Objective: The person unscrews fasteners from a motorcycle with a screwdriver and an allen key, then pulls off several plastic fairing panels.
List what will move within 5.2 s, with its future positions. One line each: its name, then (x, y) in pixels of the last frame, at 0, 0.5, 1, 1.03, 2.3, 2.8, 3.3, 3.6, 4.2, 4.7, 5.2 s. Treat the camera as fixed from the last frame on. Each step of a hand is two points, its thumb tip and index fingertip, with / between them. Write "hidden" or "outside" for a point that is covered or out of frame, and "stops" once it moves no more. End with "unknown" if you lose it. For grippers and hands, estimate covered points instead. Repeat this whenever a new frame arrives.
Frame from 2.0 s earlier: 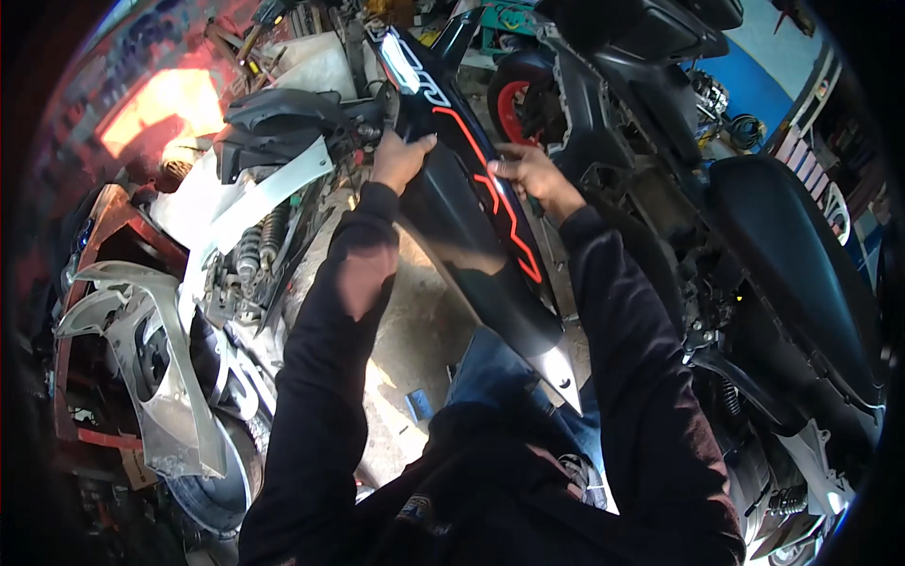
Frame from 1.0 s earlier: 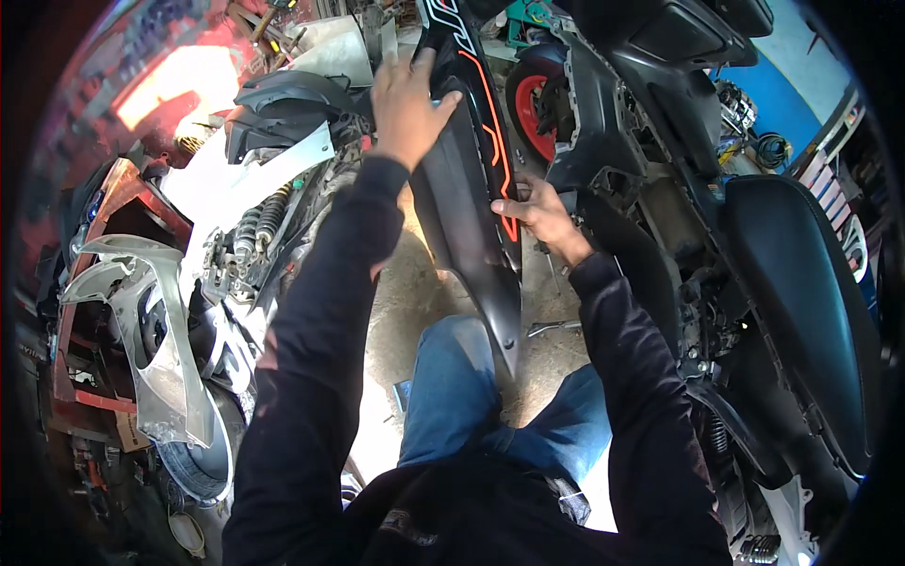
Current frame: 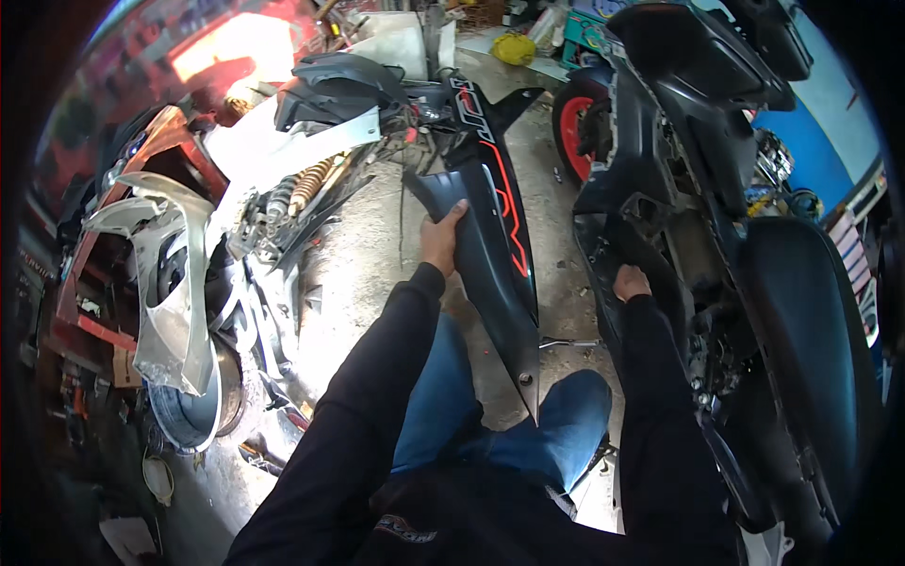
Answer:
black side panel with red and white lettering: (491, 219) (490, 210) (478, 215) (479, 216) (443, 103) (473, 104) (454, 116) (448, 80) outside hidden outside
metal allen key: hidden hidden (534, 179) (535, 176) (495, 171) (512, 194) hidden hidden hidden hidden hidden
left hand: (463, 202)/(457, 208) (462, 199)/(459, 205) (450, 207)/(449, 208) (452, 207)/(452, 208) (403, 124)/(352, 136) (442, 159)/(405, 143) (446, 172)/(404, 115) (433, 140)/(388, 80) outside unknown
right hand: (621, 276)/(622, 276) (624, 296)/(626, 293) (526, 191)/(533, 195) (524, 188)/(535, 193) (469, 181)/(472, 171) (486, 208)/(486, 196) (488, 233)/(486, 217) (483, 221)/(481, 203) outside unknown

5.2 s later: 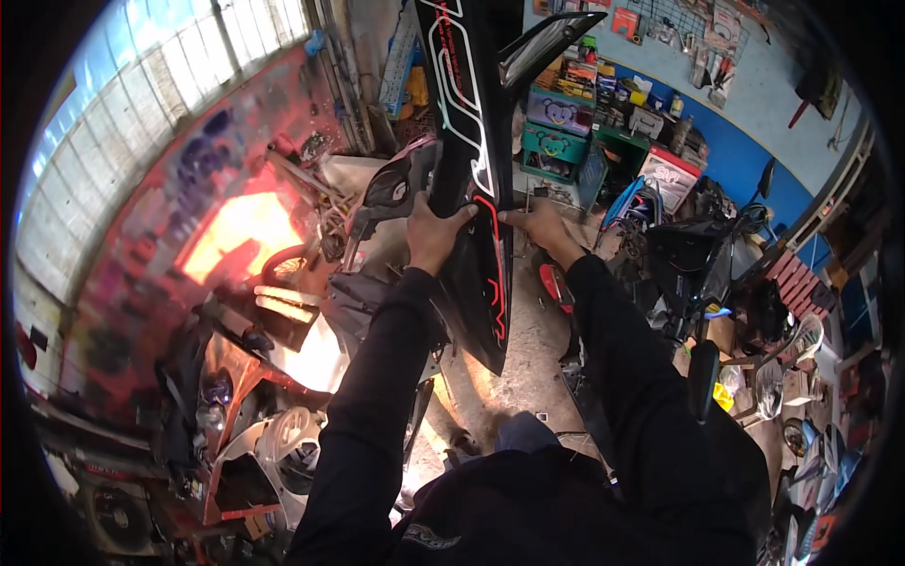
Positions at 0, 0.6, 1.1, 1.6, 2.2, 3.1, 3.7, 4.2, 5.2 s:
black side panel with red and white lettering: (475, 184) (524, 157) (520, 134) (486, 119) (482, 171) (483, 209) (470, 211) stops
green-handled screwdriver: hidden hidden hidden hidden hidden (502, 175) (509, 122) (549, 110) (613, 180)
metal allen key: hidden hidden hidden hidden hidden (492, 167) (505, 117) (558, 106) (611, 186)
left hand: (476, 207)/(435, 196) (528, 144)/(510, 140) (519, 90)/(503, 105) (484, 77)/(476, 88) (482, 136)/(470, 133) (480, 177)/(476, 174) (510, 124)/(506, 122) (548, 112)/(550, 110) (607, 179)/(607, 184)
right hand: (501, 214)/(510, 212) (546, 148)/(552, 150) (541, 109)/(548, 112) (506, 90)/(513, 95) (494, 138)/(503, 142) (489, 166)/(488, 169) (506, 112)/(502, 114) (557, 103)/(556, 107) (615, 186)/(613, 188)

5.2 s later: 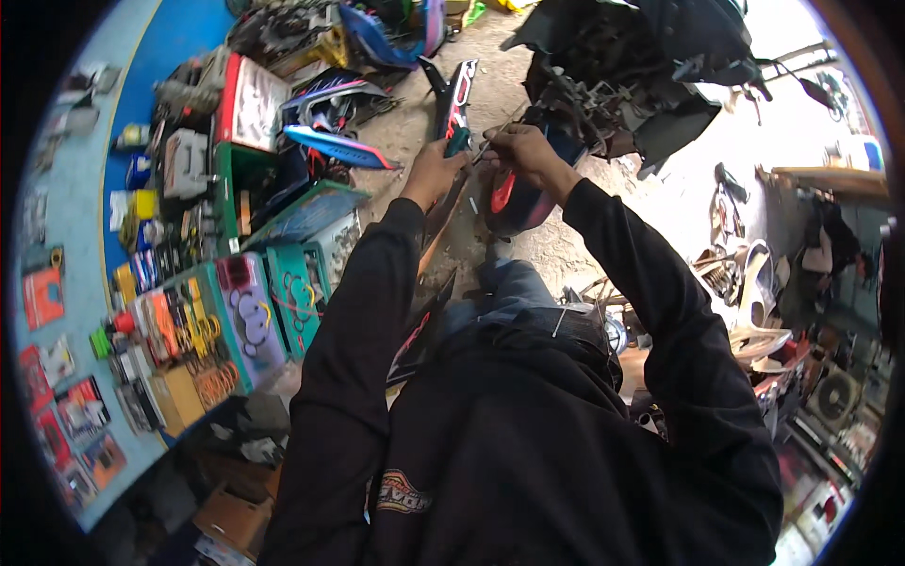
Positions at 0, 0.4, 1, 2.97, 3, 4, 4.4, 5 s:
green-handled screwdriver: (457, 143) (517, 156) (512, 146) (508, 113) (509, 115) (518, 127) stops
metal allen key: (488, 144) (550, 146) (546, 156) (509, 135) stops
left hand: (471, 155)/(463, 155) (530, 169)/(516, 158) (507, 157)/(509, 149) (502, 122)/(495, 123) (503, 125)/(497, 123) (507, 131)/(511, 121) stops
right hand: (490, 135)/(487, 139) (541, 149)/(536, 151) (548, 154)/(543, 154) (527, 133)/(523, 133) stops

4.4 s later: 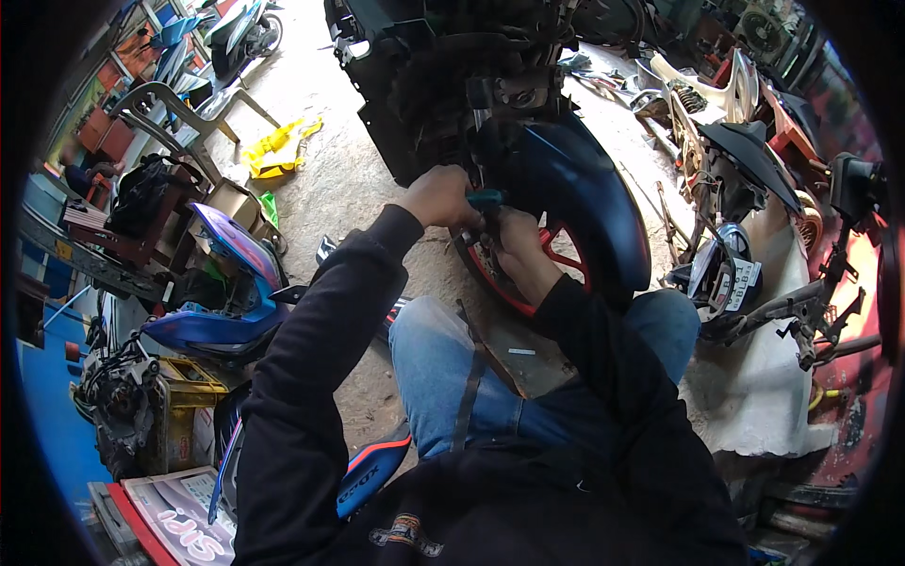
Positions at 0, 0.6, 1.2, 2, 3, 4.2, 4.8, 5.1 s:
black side panel with red and white lettering: (396, 308) (396, 308) (396, 308) (395, 298) (336, 289) (313, 263) stops
green-handled screwdriver: (482, 198) (476, 200) (410, 258) (372, 302) (294, 257) (409, 226) (458, 161) (513, 153)
metal allen key: (465, 231) (469, 237) (443, 256) (430, 298) (429, 308) (431, 260) (495, 161) (610, 152)
left hand: (478, 218)/(462, 205) (485, 223)/(461, 215) (423, 272)/(415, 264) (389, 301)/(384, 303) (318, 262)/(303, 263) (426, 240)/(422, 241) (483, 173)/(474, 171) (538, 174)/(512, 140)
right hand: (492, 208)/(481, 205) (492, 207)/(481, 206) (439, 251)/(434, 255) (430, 317)/(428, 299) (427, 323)/(429, 308) (425, 255)/(424, 249) (519, 181)/(523, 179) (605, 155)/(618, 169)

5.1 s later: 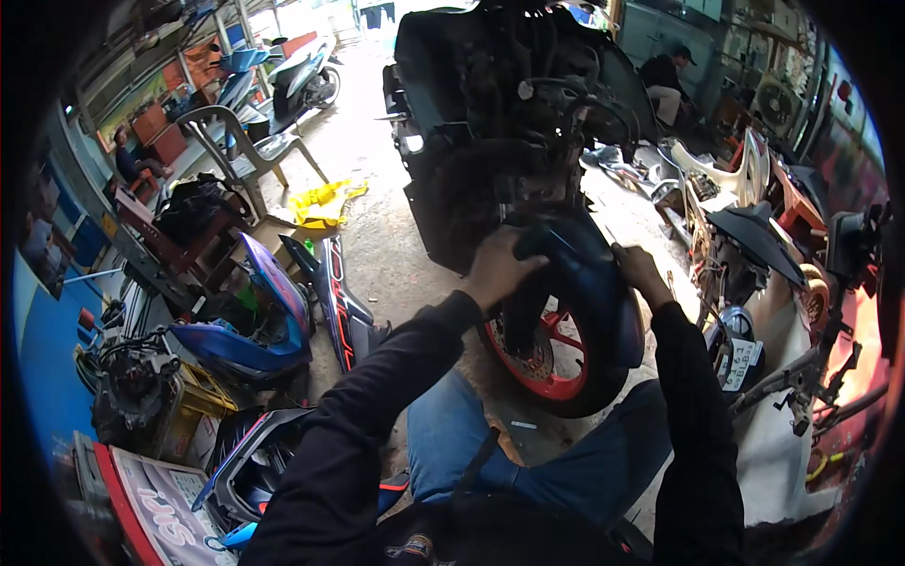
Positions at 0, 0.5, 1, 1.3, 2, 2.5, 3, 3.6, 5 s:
green-handled screwdriver: (526, 243) (518, 240) (490, 229) (485, 227) (482, 228) hidden hidden hidden (237, 560)
metal allen key: (612, 243) (590, 252) (566, 261) (560, 256) (545, 246) (548, 243) (547, 250) hidden hidden
red-rimmed front wheel with dark blue fender: (566, 314) (560, 319) (542, 329) (536, 323) (518, 323) (523, 330) (521, 348) (531, 366) (531, 366)
left hand: (545, 263)/(526, 231) (541, 262)/(515, 222) (503, 250)/(481, 223) (501, 252)/(478, 229) (489, 252)/(469, 227) (501, 255)/(475, 232) (496, 264)/(471, 239) (532, 250)/(526, 267) (237, 546)/(249, 549)
right hand: (607, 246)/(619, 259) (599, 254)/(617, 280) (562, 260)/(591, 285) (554, 260)/(582, 285) (542, 261)/(560, 260) (551, 263)/(565, 252) (551, 271)/(550, 258) (554, 258)/(546, 262) (249, 549)/(263, 547)

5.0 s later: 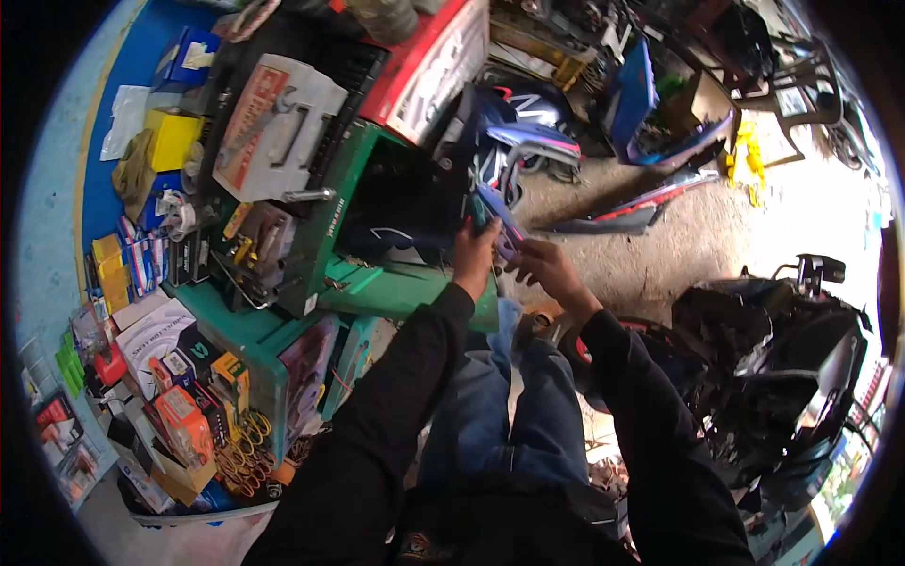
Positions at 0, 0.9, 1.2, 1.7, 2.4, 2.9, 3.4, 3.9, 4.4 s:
green-handled screwdriver: (477, 212) (424, 229) (470, 204) (459, 184) (382, 215) (452, 194) (435, 187) (493, 155) (498, 148)
blue U-shaped Aerox fairing: (512, 167) (512, 167) (512, 167) (512, 167) (477, 196) (490, 204) (493, 222) (517, 225) (517, 225)
dark navy fairing with white stripes: (417, 219) (417, 219) (417, 219) (417, 219) (417, 219) (417, 219) (450, 180) (439, 199) (449, 190)
dark navy fairing with red and white stripes: (523, 110) (523, 110) (523, 110) (523, 110) (523, 110) (523, 110) (523, 110) (523, 110) (537, 137)
left hand: (496, 220)/(496, 228) (443, 216)/(455, 229) (487, 200)/(483, 207) (470, 197)/(453, 194) (403, 222)/(389, 228) (468, 201)/(442, 198) (448, 204)/(425, 189) (498, 174)/(481, 141) (502, 170)/(483, 138)
right hand: (515, 261)/(508, 250) (505, 208)/(497, 208) (550, 193)/(543, 188) (507, 170)/(501, 174) (470, 203)/(461, 198) (500, 184)/(498, 183) (495, 177)/(496, 166) (510, 181)/(504, 177) (541, 145)/(537, 156)

